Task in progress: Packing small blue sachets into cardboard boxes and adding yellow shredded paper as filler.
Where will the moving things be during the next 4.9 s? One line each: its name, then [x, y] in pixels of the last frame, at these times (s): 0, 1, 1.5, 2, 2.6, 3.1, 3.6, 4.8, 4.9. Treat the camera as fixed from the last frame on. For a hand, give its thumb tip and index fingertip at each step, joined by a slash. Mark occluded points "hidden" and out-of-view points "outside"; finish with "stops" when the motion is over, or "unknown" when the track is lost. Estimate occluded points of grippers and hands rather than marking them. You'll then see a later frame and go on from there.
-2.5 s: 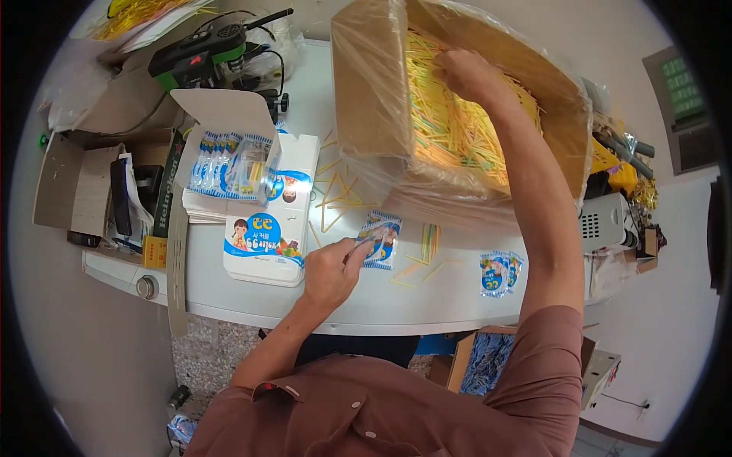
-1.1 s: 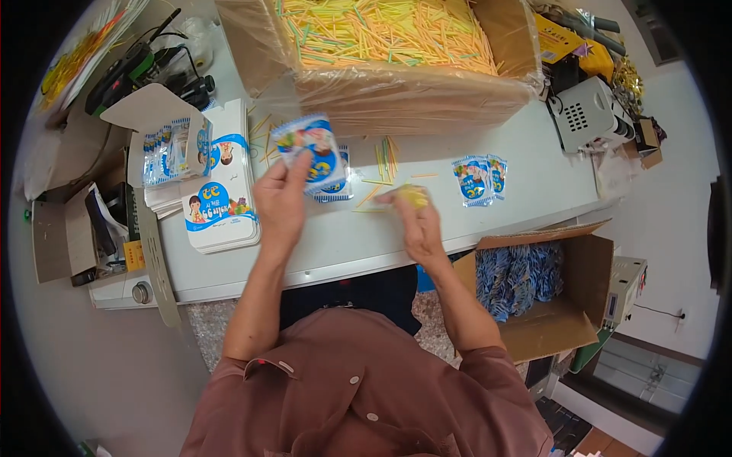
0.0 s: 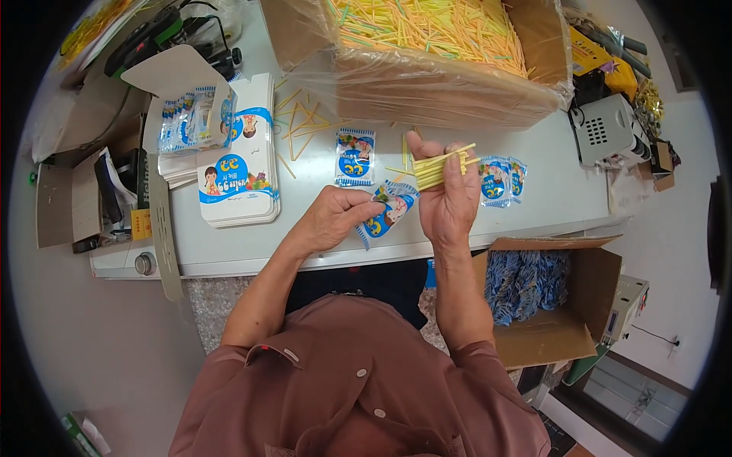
blue printed sachet: [387, 209] [369, 200] [353, 197] [349, 192] [379, 185] [491, 190] [489, 185] stops
blue printed sachet: [355, 158] [355, 158] [355, 158] [355, 158] [355, 158] [355, 158] [355, 158] [337, 148] [307, 135]
bunch of yellow straws: [440, 167] [397, 166] [371, 169] [362, 161] [387, 178] hidden hidden hidden hidden
bunch of yellow straws: hidden hidden hidden hidden hidden hidden hidden outside [458, 48]
left hand: [380, 209]/[384, 216] [374, 195]/[376, 183] [354, 186]/[357, 177] [348, 182]/[350, 169] [374, 194]/[373, 176] [340, 168]/[319, 160] [342, 166]/[333, 169] [321, 154]/[326, 151] [303, 140]/[316, 136]
right hand: [456, 159]/[446, 148] [396, 165]/[384, 162] [434, 135]/[424, 136] [415, 137]/[415, 137] [396, 196]/[396, 187] [488, 185]/[487, 183] [525, 119]/[529, 119] outside/[444, 12] [448, 66]/[437, 84]

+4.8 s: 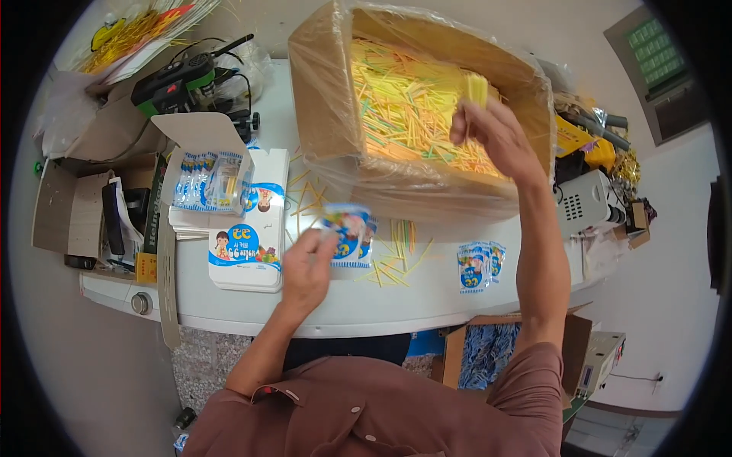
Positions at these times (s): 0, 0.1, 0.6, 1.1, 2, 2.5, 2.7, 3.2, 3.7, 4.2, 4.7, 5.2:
blue printed sachet: [347, 234] [326, 225] [360, 229] [359, 247] [384, 296] [385, 301] [386, 300] [381, 288] [379, 291] [369, 279] [389, 278] [464, 271]
bunch of yellow straws: [475, 94] [464, 164] [436, 272] [435, 277] [440, 264] [420, 275] [417, 274] [403, 263] [389, 259] [377, 246] [391, 272] hidden
left hand: [333, 238]/[336, 236] [323, 229]/[333, 225] [351, 232]/[358, 240] [355, 243]/[357, 238] [377, 291]/[383, 295] [382, 293]/[388, 298] [380, 291]/[387, 292] [375, 279]/[381, 273] [378, 280]/[383, 272] [365, 268]/[371, 255] [386, 290]/[387, 266] [360, 253]/[343, 244]
right hand: [466, 110]/[456, 121] [454, 181]/[442, 193] [421, 271]/[411, 275] [432, 271]/[431, 267] [455, 253]/[453, 241] [438, 267]/[434, 256] [432, 265]/[427, 256] [408, 257]/[404, 252] [401, 253]/[397, 248] [404, 248]/[406, 241] [405, 285]/[407, 278] [457, 274]/[459, 266]

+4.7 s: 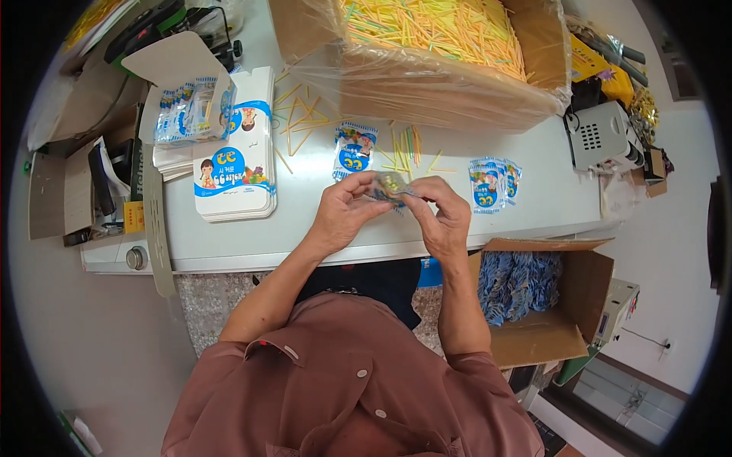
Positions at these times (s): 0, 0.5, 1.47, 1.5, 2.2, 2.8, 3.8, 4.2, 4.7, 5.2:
blue printed sachet: [389, 190] [475, 186] [488, 186] [488, 186] [488, 186] [488, 186] [488, 186] [488, 186] [488, 186] hidden
blue printed sachet: [355, 151] [355, 151] [356, 138] [354, 137] [317, 123] [361, 148] [391, 211] [391, 215] [376, 193] [486, 188]
bunch of yellow straws: hidden hidden hidden hidden outside [452, 200] [451, 166] [425, 175] [386, 175] hidden
left hand: [387, 206]/[387, 179] [356, 168]/[336, 160] [352, 160]/[346, 158] [353, 160]/[346, 157] [319, 140]/[321, 139] [356, 158]/[360, 153] [381, 203]/[383, 210] [382, 206]/[388, 209] [375, 194]/[376, 178] [354, 154]/[329, 152]
right hand: [407, 197]/[409, 189] [468, 190]/[469, 181] [381, 7]/outside [378, 7]/[383, 0] outside/[450, 8] [431, 195]/[417, 194] [473, 155]/[455, 150] [436, 169]/[420, 165] [395, 195]/[395, 169] [496, 184]/[496, 185]

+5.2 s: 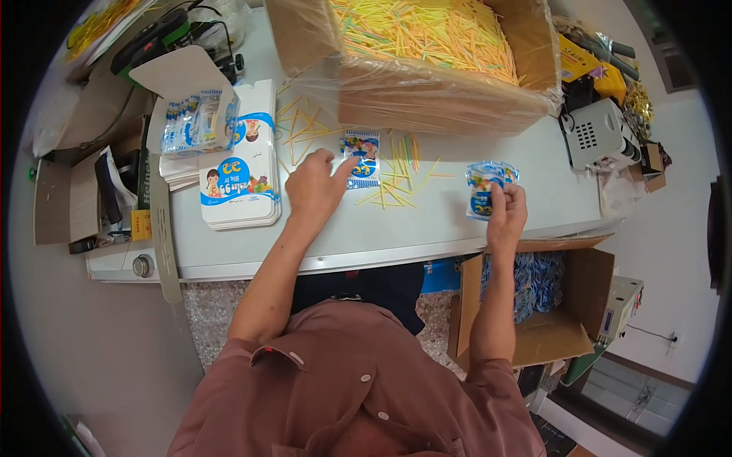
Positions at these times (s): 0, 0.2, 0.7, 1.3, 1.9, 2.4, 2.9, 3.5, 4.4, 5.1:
blue printed sachet: [361, 159] [361, 159] [352, 152] [347, 139] [329, 77] [360, 153] [367, 174] [364, 195] [379, 218] [377, 197]
bunch of yellow straws: hidden hidden hidden hidden [455, 85] [466, 201] [462, 191] [427, 170] [405, 180] [376, 193]
left hand: [354, 163]/[330, 163] [359, 161]/[336, 160] [348, 160]/[337, 166] [347, 164]/[340, 170] [329, 97]/[348, 99] [353, 155]/[361, 157] [356, 176]/[358, 182] [358, 194]/[364, 198] [372, 216]/[378, 217] [369, 206]/[369, 184]
right hand: [494, 187]/[494, 189] [488, 180]/[494, 182] [438, 24]/[440, 19] [381, 16]/[382, 10] [451, 95]/[443, 123] [446, 192]/[434, 187] [466, 178]/[450, 172] [438, 153]/[422, 154] [405, 170]/[391, 174] [381, 218]/[386, 192]

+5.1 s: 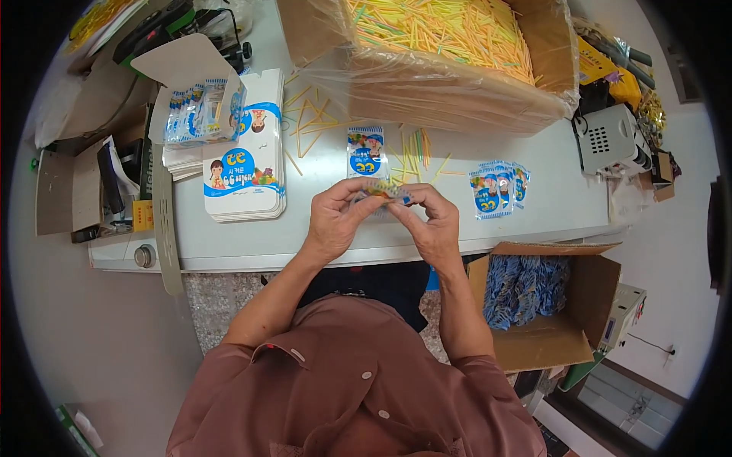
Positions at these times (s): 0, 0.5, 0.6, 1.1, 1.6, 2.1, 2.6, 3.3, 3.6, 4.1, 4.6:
blue printed sachet: [385, 193] [488, 191] stops
blue printed sachet: [366, 153] [366, 153] [366, 153] [355, 136] [330, 99] [259, 7] [429, 148] [386, 142] [376, 156] [403, 209] [401, 215]
bunch of yellow straws: hidden hidden hidden hidden hidden [461, 25] [385, 215] [454, 199] [455, 197] [468, 170] [436, 182]
left hand: [377, 202]/[378, 178] [361, 156]/[335, 157] [362, 155]/[341, 157] [350, 156]/[341, 160] [354, 155]/[345, 164] [315, 101]/[322, 94] [402, 157]/[396, 172] [358, 147]/[361, 152] [361, 159]/[363, 158] [389, 209]/[391, 214] [389, 213]/[391, 213]
right hand: [389, 215]/[396, 188] [496, 188]/[498, 195] [494, 188]/[499, 193] [458, 10]/outside outside [460, 41]/[456, 62] [381, 207]/[366, 223] [448, 193]/[444, 186] [453, 193]/[446, 185] [488, 162]/[474, 155] [449, 169]/[433, 167]

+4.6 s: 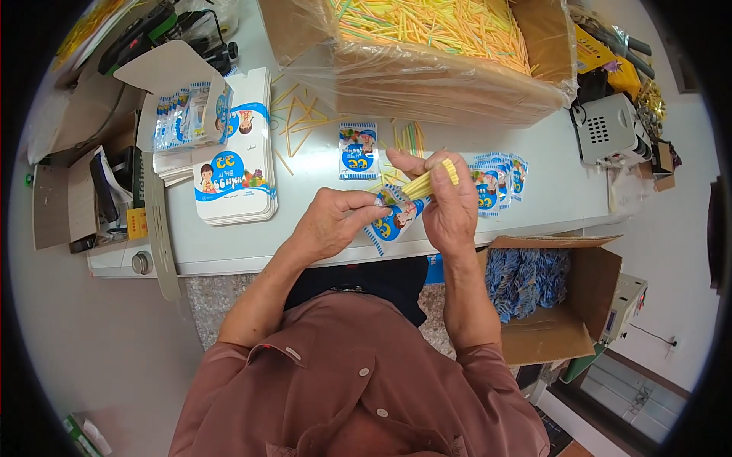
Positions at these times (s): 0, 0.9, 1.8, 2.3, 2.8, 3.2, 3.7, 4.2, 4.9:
blue printed sachet: [393, 216] [463, 193] [470, 190] stops
blue printed sachet: [358, 151] [358, 151] [364, 149] [355, 139] [307, 30] [419, 106] [365, 142] [352, 160] [358, 172]
bunch of yellow straws: hidden hidden hidden hidden [446, 41] [397, 178] [407, 206] [453, 193] [448, 195]
left hand: [382, 212]/[385, 212] [346, 167]/[324, 154] [352, 167]/[343, 167] [354, 164]/[351, 161] [322, 74]/[334, 79] [406, 119]/[417, 128] [359, 157]/[369, 160] [346, 167]/[351, 165] [358, 173]/[362, 166]
right hand: [442, 167]/[426, 165] [470, 195]/[472, 199] outside outside [438, 38]/[423, 61] [406, 170]/[374, 186] [397, 204]/[384, 208] [442, 188]/[439, 183] [442, 190]/[439, 186]

